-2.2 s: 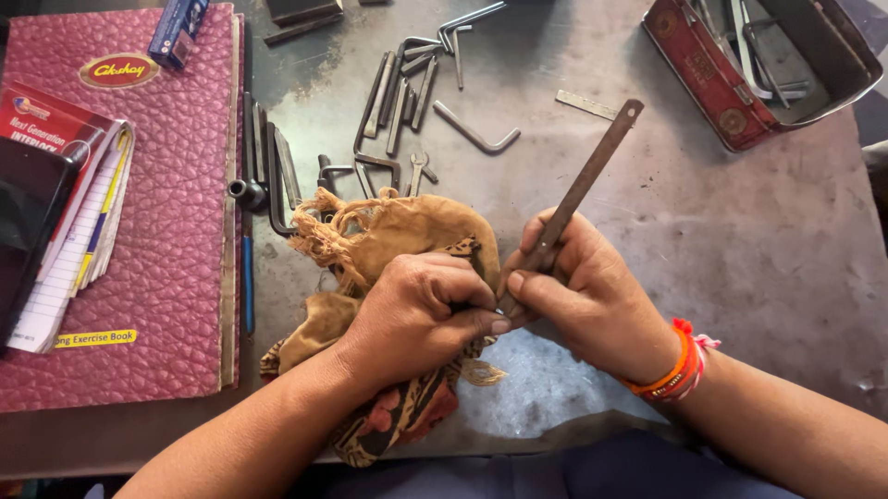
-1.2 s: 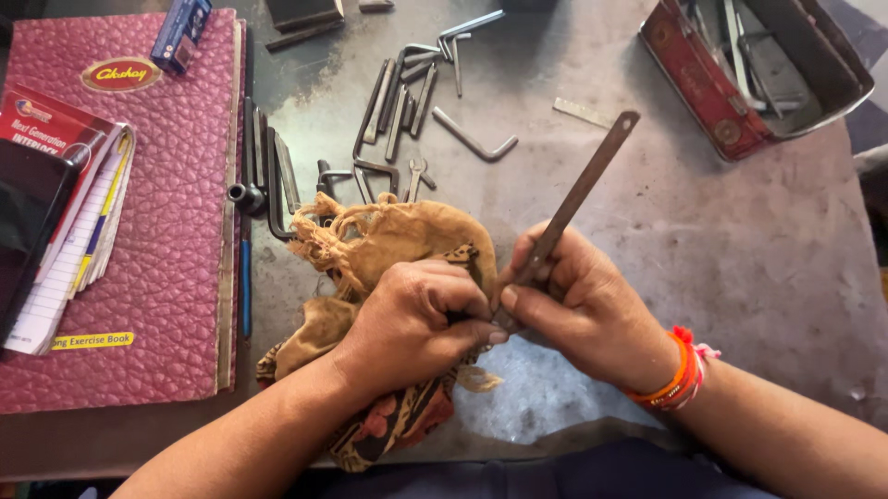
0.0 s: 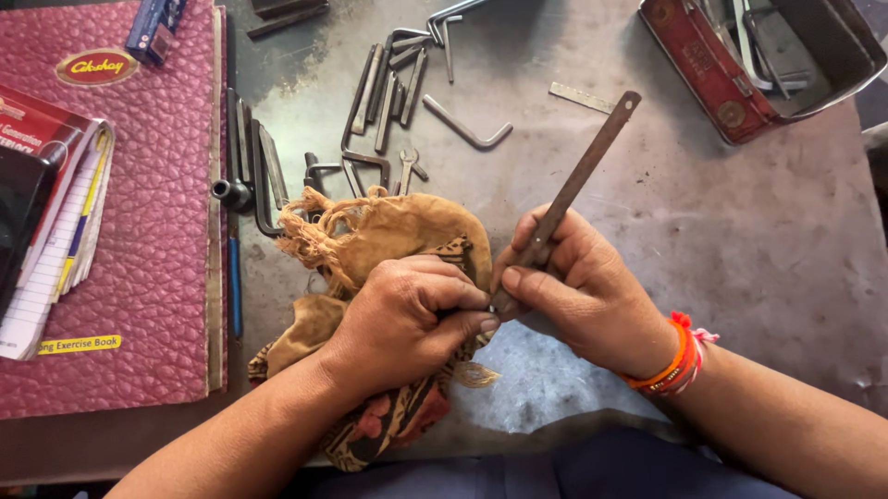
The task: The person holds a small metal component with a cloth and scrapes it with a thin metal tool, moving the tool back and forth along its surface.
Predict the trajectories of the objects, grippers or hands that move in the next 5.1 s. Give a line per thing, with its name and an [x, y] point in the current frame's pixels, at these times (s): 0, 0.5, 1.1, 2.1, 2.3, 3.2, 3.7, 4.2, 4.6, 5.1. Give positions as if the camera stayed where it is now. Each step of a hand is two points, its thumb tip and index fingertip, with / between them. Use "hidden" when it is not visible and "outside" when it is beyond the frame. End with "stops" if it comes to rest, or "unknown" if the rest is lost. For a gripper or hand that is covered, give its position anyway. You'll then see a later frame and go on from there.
thin rusty metal blade: [565, 202] [560, 200] [558, 203] [565, 205] [565, 204] [592, 187] [611, 177] [613, 179] [608, 181] [604, 183]
small silver metal component: [490, 310] [492, 314] [490, 313] [488, 307] [488, 309] [471, 267] [474, 275] [476, 271] stops
left hand: [491, 325]/[485, 314] [490, 329]/[486, 316] [490, 328]/[485, 317] [490, 320]/[482, 309] [488, 319]/[478, 309] [462, 255]/[479, 251] [465, 258]/[483, 257] [468, 272]/[488, 246] [462, 257]/[478, 255] [459, 250]/[477, 249]
right hand: [515, 276]/[518, 242] [513, 278]/[517, 243] [512, 278]/[512, 246] [516, 274]/[519, 242] [511, 276]/[514, 245] [532, 239]/[534, 215] stops

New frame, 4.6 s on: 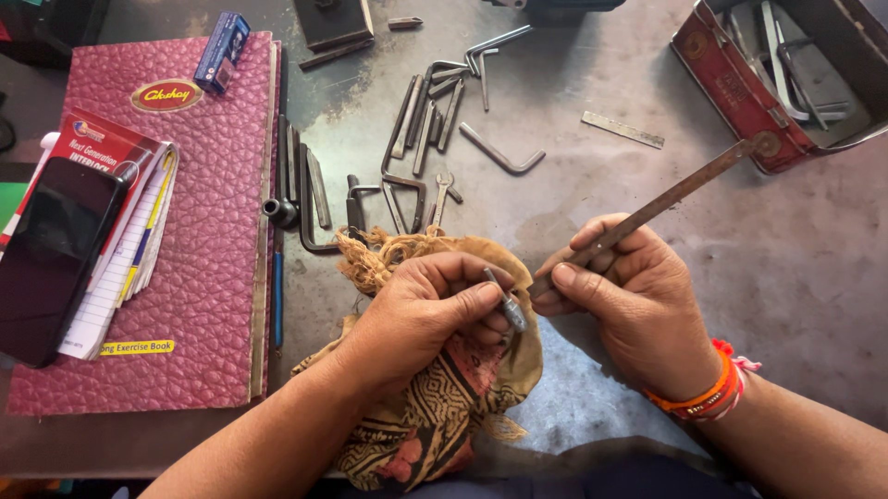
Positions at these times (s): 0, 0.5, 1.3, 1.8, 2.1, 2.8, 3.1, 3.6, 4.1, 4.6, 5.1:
thin rusty metal blade: [642, 216] [638, 217] [636, 218] [634, 220] [643, 214] [656, 208] [657, 206] [658, 223] [634, 220] [613, 235] [610, 233]
left hand: [492, 288]/[508, 286] [489, 281]/[507, 280] [483, 287]/[501, 264] [490, 292]/[512, 264] [487, 296]/[520, 274] [498, 322]/[503, 296] [495, 306]/[499, 295] [506, 312]/[495, 310] [502, 315]/[486, 323] stops
right hand: [570, 271]/[574, 243] [569, 272]/[572, 245] [567, 273]/[570, 249] [567, 274]/[570, 249] [566, 270]/[572, 244] [569, 259]/[579, 234] [572, 251]/[583, 233] [568, 259]/[580, 248] [556, 263]/[570, 252] [539, 272]/[555, 260] [537, 276]/[551, 263]

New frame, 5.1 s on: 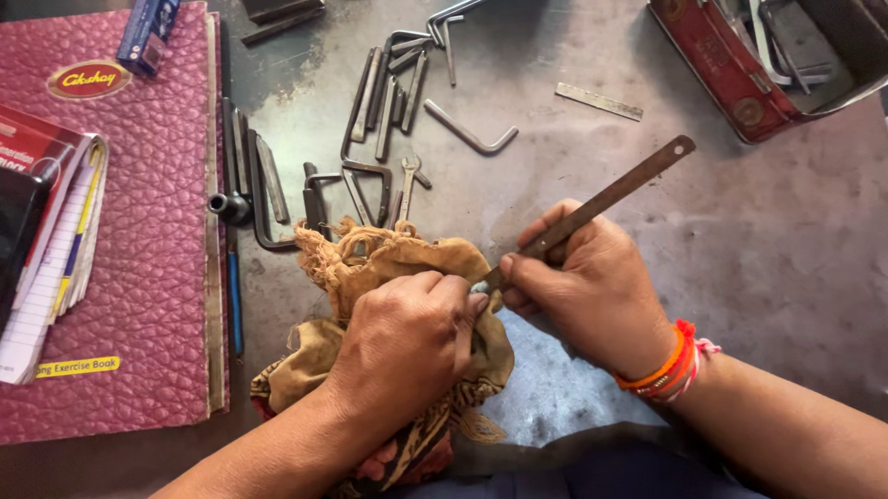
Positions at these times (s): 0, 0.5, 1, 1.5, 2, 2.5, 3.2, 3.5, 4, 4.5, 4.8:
thin rusty metal blade: [587, 212] [597, 216] [603, 228] [594, 219] [594, 217] [605, 207] [613, 205] [601, 213] [588, 209] [607, 204] [608, 212]
small silver metal component: [479, 287] [483, 285] [485, 284] [485, 284] [488, 283] [493, 280] [497, 276] [494, 279] [489, 280] [497, 278] [496, 280]
left hand: [478, 301]/[457, 313] [483, 295]/[457, 312] [480, 290]/[455, 310] [482, 289]/[453, 313] [479, 286]/[451, 310] [483, 286]/[455, 311] [484, 285]/[456, 312] [486, 285]/[457, 307] [482, 284]/[455, 308] [486, 288]/[456, 312] [489, 290]/[456, 312]

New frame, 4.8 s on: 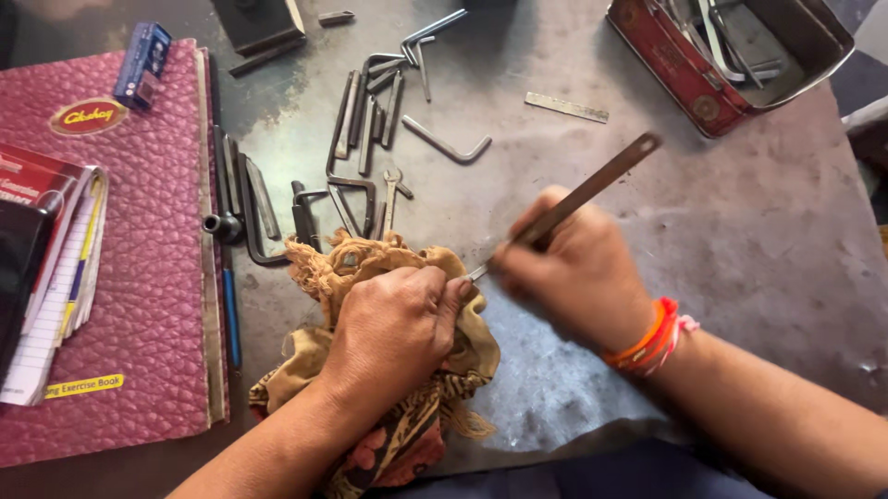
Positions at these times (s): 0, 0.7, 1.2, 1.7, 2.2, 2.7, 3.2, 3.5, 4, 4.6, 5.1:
thin rusty metal blade: [572, 204] [558, 209] [552, 207] [578, 203] [582, 200] [575, 204] [584, 199] [578, 201] [577, 197] [581, 198] [565, 203]
small silver metal component: [473, 274] [467, 277] [464, 277] [471, 275] [475, 277] [472, 277] [473, 273] [465, 277] [462, 279] [460, 275] [455, 276]
left hand: [467, 284]/[437, 308] [463, 282]/[438, 303] [459, 283]/[433, 306] [461, 285]/[434, 306] [466, 287]/[438, 306] [463, 286]/[438, 307] [459, 285]/[433, 306] [460, 288]/[430, 301] [453, 297]/[440, 284] [445, 285]/[434, 288] [450, 286]/[436, 297]
right hand: [495, 253]/[516, 243] [492, 252]/[508, 242] [485, 261]/[503, 251] [495, 253]/[514, 242] [498, 250]/[514, 240] [493, 252]/[509, 239] [507, 238]/[525, 225] [504, 250]/[520, 238] [504, 249]/[520, 236] [501, 240]/[519, 230] [484, 250]/[502, 240]

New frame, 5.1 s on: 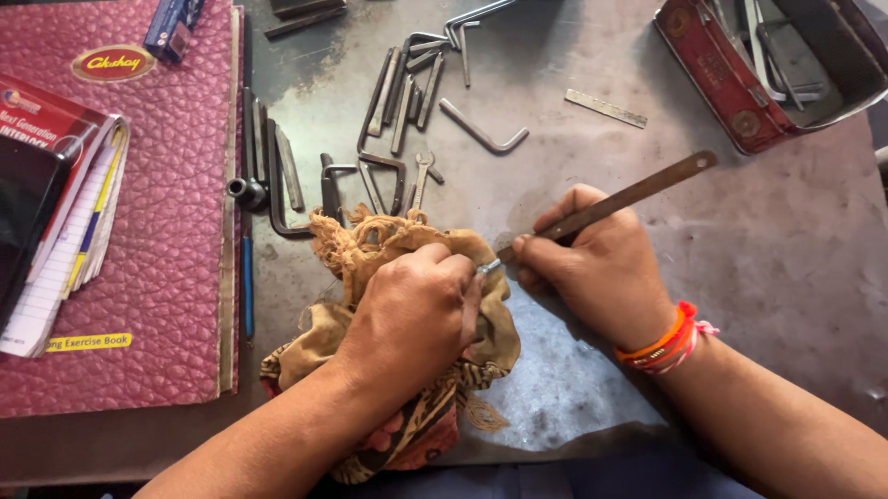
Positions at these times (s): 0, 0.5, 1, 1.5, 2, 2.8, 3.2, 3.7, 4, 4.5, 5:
thin rusty metal blade: [605, 207] [592, 225] [597, 222] [592, 225] [593, 225] [612, 203] [586, 219] [589, 213] [610, 204] [614, 197] [593, 219]
left hand: [480, 278]/[464, 288] [472, 282]/[461, 287] [466, 284]/[458, 286] [473, 279]/[463, 284] [469, 275]/[463, 281] [462, 285]/[459, 287] [468, 294]/[458, 284] [471, 289]/[462, 283] stops

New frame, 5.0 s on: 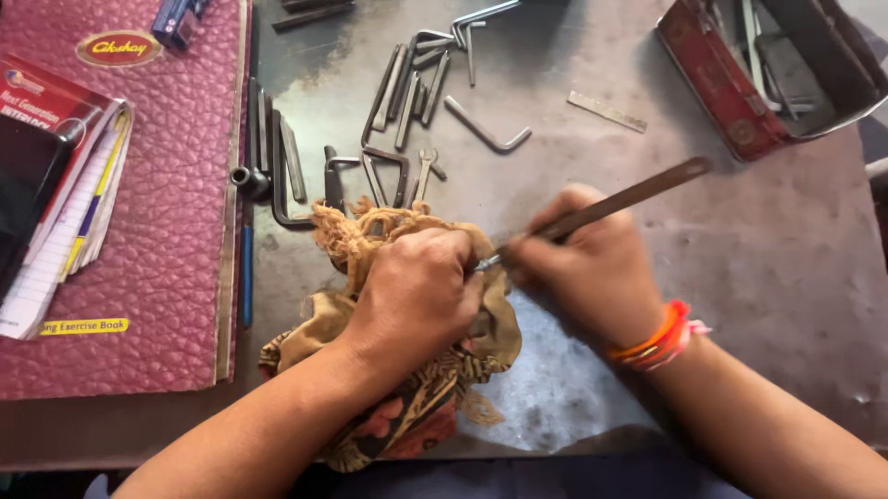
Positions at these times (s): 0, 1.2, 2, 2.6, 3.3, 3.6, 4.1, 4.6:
thin rusty metal blade: [602, 209] [593, 212] [599, 197] [586, 189] [578, 183] [591, 198] [587, 203] [594, 194]
small silver metal component: [484, 265] [485, 241] [486, 244] [487, 241] [488, 241] [490, 239] stops
right hand: [516, 238]/[536, 230] [513, 235]/[533, 229] [510, 231]/[529, 221] [509, 231]/[526, 221] [505, 230]/[521, 218] [511, 232]/[530, 222] stops

